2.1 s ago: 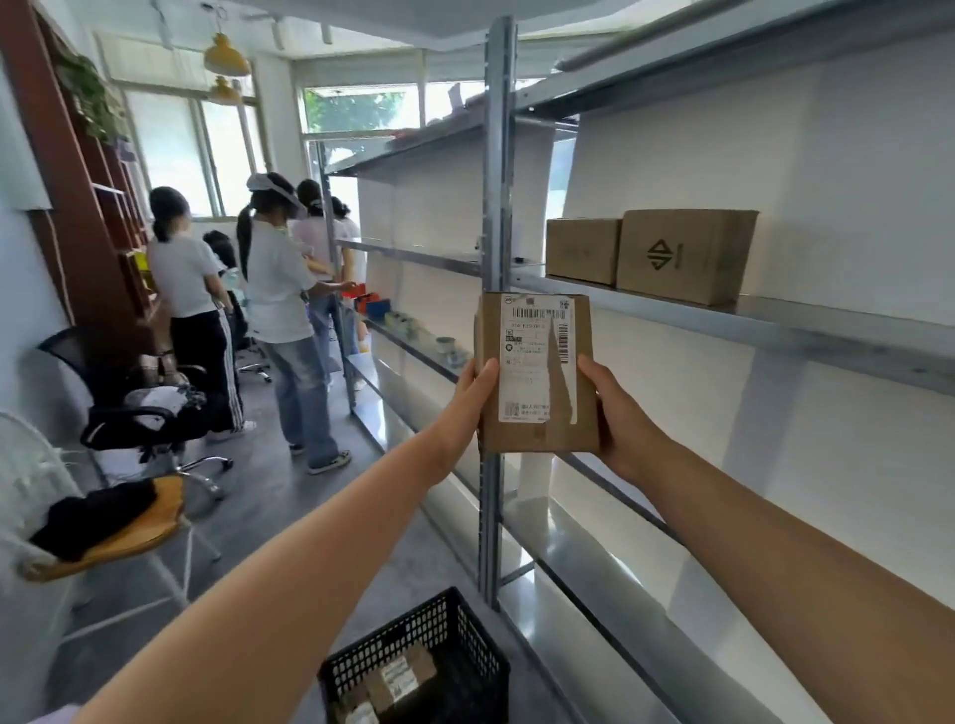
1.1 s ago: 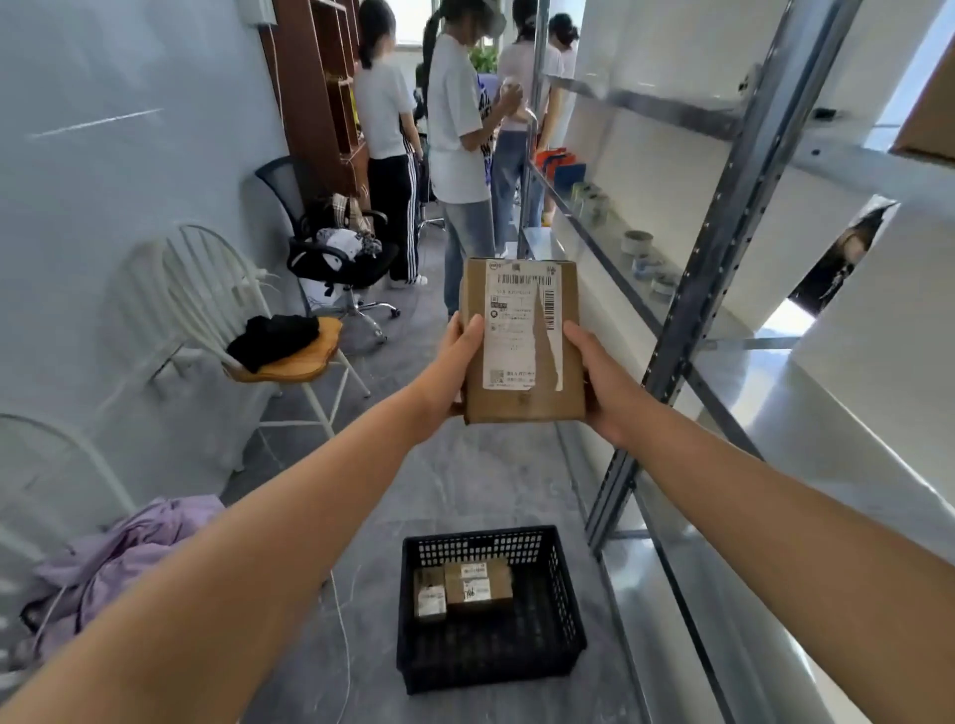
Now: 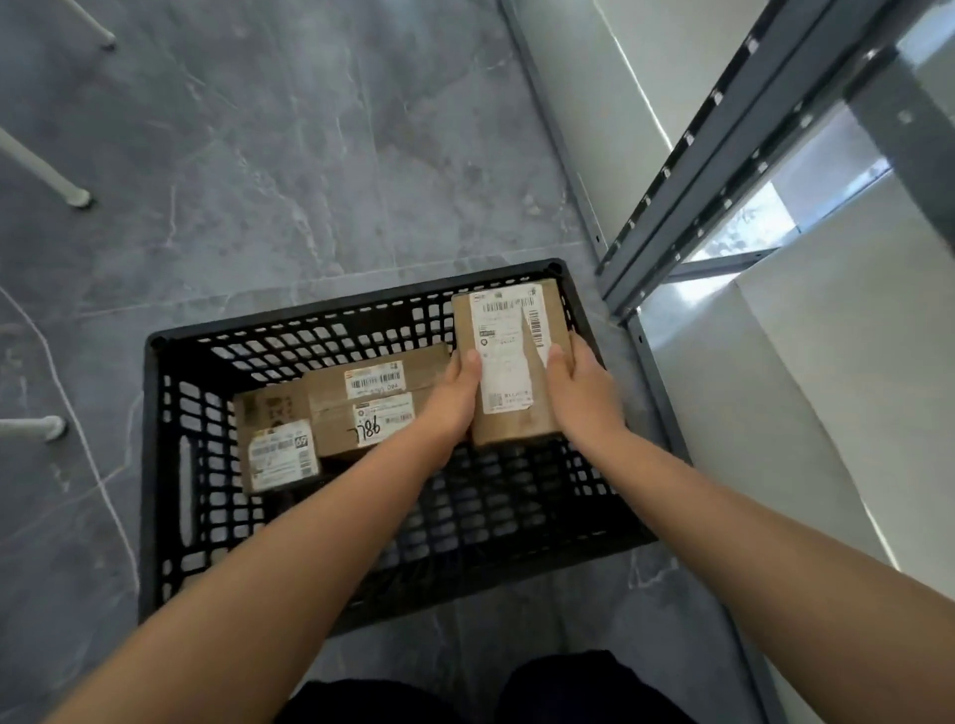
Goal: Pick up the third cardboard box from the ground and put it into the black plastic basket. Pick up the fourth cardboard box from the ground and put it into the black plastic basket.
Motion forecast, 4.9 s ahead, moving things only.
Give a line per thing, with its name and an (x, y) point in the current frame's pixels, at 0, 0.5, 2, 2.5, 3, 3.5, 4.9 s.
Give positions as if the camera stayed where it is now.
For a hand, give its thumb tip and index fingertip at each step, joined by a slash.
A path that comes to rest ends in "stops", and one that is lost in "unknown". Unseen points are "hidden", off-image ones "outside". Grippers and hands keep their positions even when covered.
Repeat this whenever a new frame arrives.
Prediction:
small cardboard box with torn white label: (513, 363) (511, 370) (575, 338) (575, 338) (575, 338) hidden hidden
left hand: (478, 343)/(476, 346) (488, 385)/(465, 369) outside unknown
right hand: (557, 342)/(551, 333) (507, 395)/(544, 356) outside unknown

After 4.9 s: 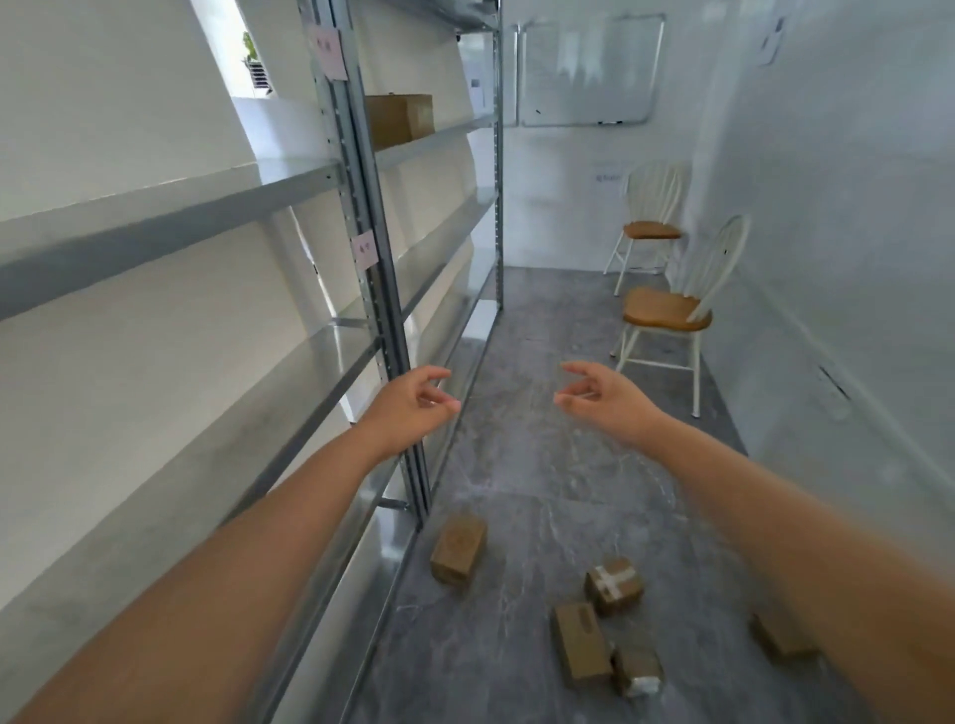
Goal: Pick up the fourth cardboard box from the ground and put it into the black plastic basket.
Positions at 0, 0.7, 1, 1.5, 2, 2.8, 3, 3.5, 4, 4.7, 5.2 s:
plain cardboard box with white and blue label: (580, 642) (580, 642) (580, 642) (580, 642) (581, 645) (613, 388) (615, 299) (627, 191) (633, 188) (760, 175) outside
left hand: (460, 402)/(453, 372) (563, 402)/(553, 387) (567, 434)/(559, 423) (565, 590)/(560, 584) (574, 623)/(564, 625) (612, 381)/(588, 385) (624, 294)/(592, 298) (609, 185)/(604, 209) (617, 184)/(601, 186) (728, 183)/(733, 173) outside
right hand: (553, 396)/(561, 366) (634, 408)/(638, 393) (629, 441)/(634, 430) (600, 587)/(610, 584) (578, 625)/(587, 628) (613, 380)/(655, 362) (600, 318)/(648, 292) (640, 204)/(612, 217) (634, 200)/(660, 176) (785, 172)/(801, 160) outside

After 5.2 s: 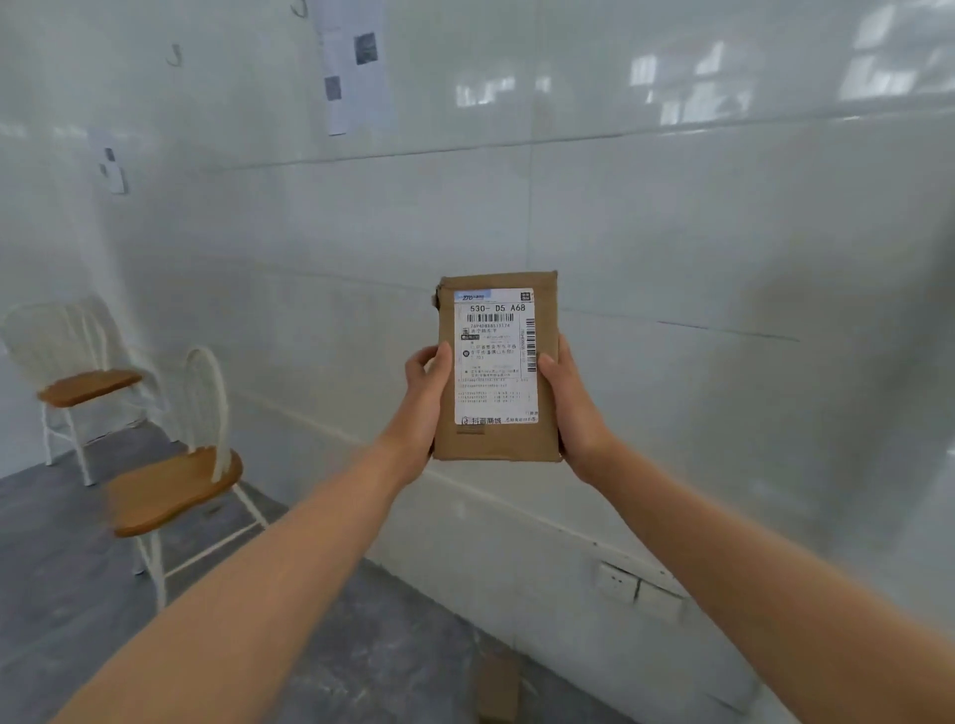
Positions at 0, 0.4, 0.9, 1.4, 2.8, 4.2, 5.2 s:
plain cardboard box with white and blue label: (498, 366) (897, 429) hidden hidden hidden hidden hidden
left hand: (448, 344)/(454, 354) (839, 384)/(864, 383) outside unknown
right hand: (534, 353)/(529, 325) outside unknown

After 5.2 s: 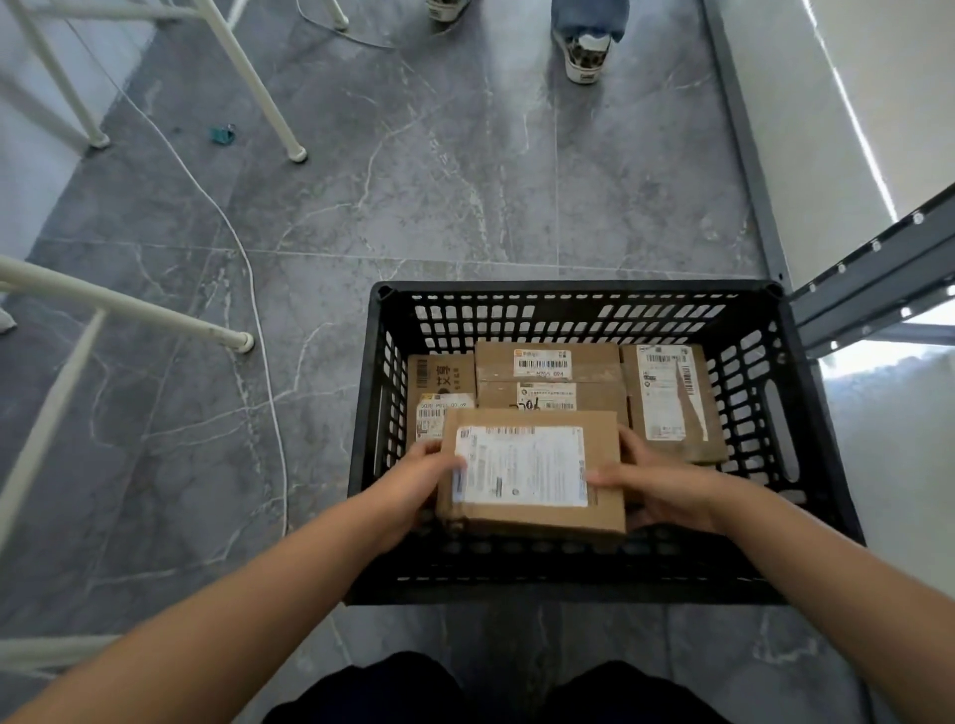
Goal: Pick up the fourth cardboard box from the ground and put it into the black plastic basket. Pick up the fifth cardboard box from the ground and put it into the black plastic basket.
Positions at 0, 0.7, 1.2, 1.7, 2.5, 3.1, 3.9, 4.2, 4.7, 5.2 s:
plain cardboard box with white and blue label: (531, 472) (480, 507) (494, 493) (494, 493) hidden hidden hidden hidden hidden hidden
right hand: (585, 488)/(584, 422) (520, 517)/(529, 475) (558, 453)/(567, 431) unknown

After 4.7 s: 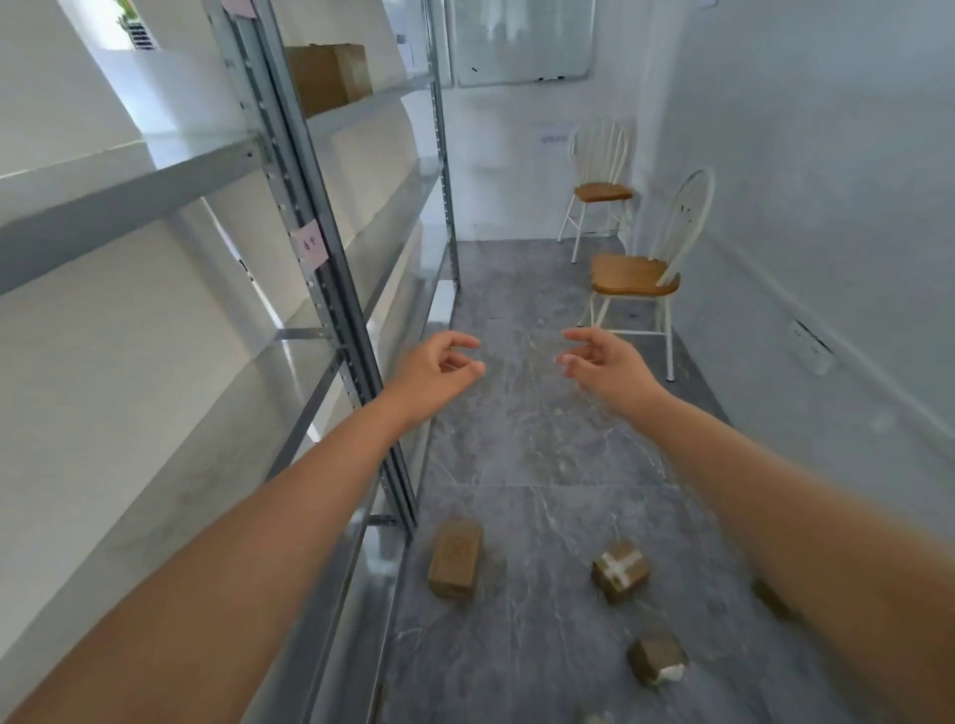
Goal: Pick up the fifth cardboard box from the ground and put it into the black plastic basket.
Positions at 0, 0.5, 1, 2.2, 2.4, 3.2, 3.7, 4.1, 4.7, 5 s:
cardboard box with red stamp and colored tape: (455, 557) (455, 557) (455, 557) (461, 537) (469, 478) (497, 236) (482, 188) (498, 233) (436, 225) (351, 232)
left hand: (481, 367)/(477, 350) (473, 318)/(468, 311) (436, 394)/(432, 389) (444, 536)/(429, 549) (432, 474)/(436, 487) (445, 218)/(457, 224) (424, 184)/(429, 169) (457, 174)/(437, 181) (415, 223)/(419, 239) (324, 230)/(317, 246)
right hand: (561, 357)/(561, 339) (510, 316)/(509, 306) (475, 385)/(473, 377) (472, 517)/(477, 511) (492, 454)/(493, 460) (540, 196)/(533, 214) (523, 164)/(514, 181) (507, 172)/(499, 162) (474, 177)/(458, 188) (384, 207)/(357, 202)

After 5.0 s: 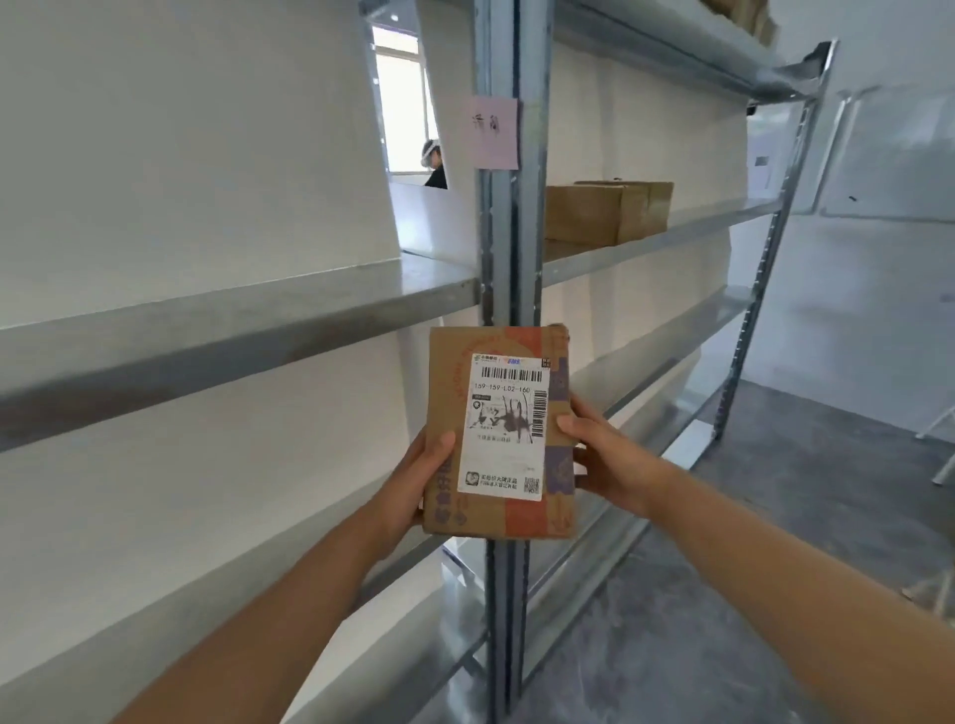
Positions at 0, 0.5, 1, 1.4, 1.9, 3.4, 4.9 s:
cardboard box with red stamp and colored tape: (500, 431) (58, 592) hidden hidden hidden hidden hidden
left hand: (456, 427)/(466, 424) outside unknown
right hand: (547, 425)/(540, 388) (106, 566)/(134, 492) unknown

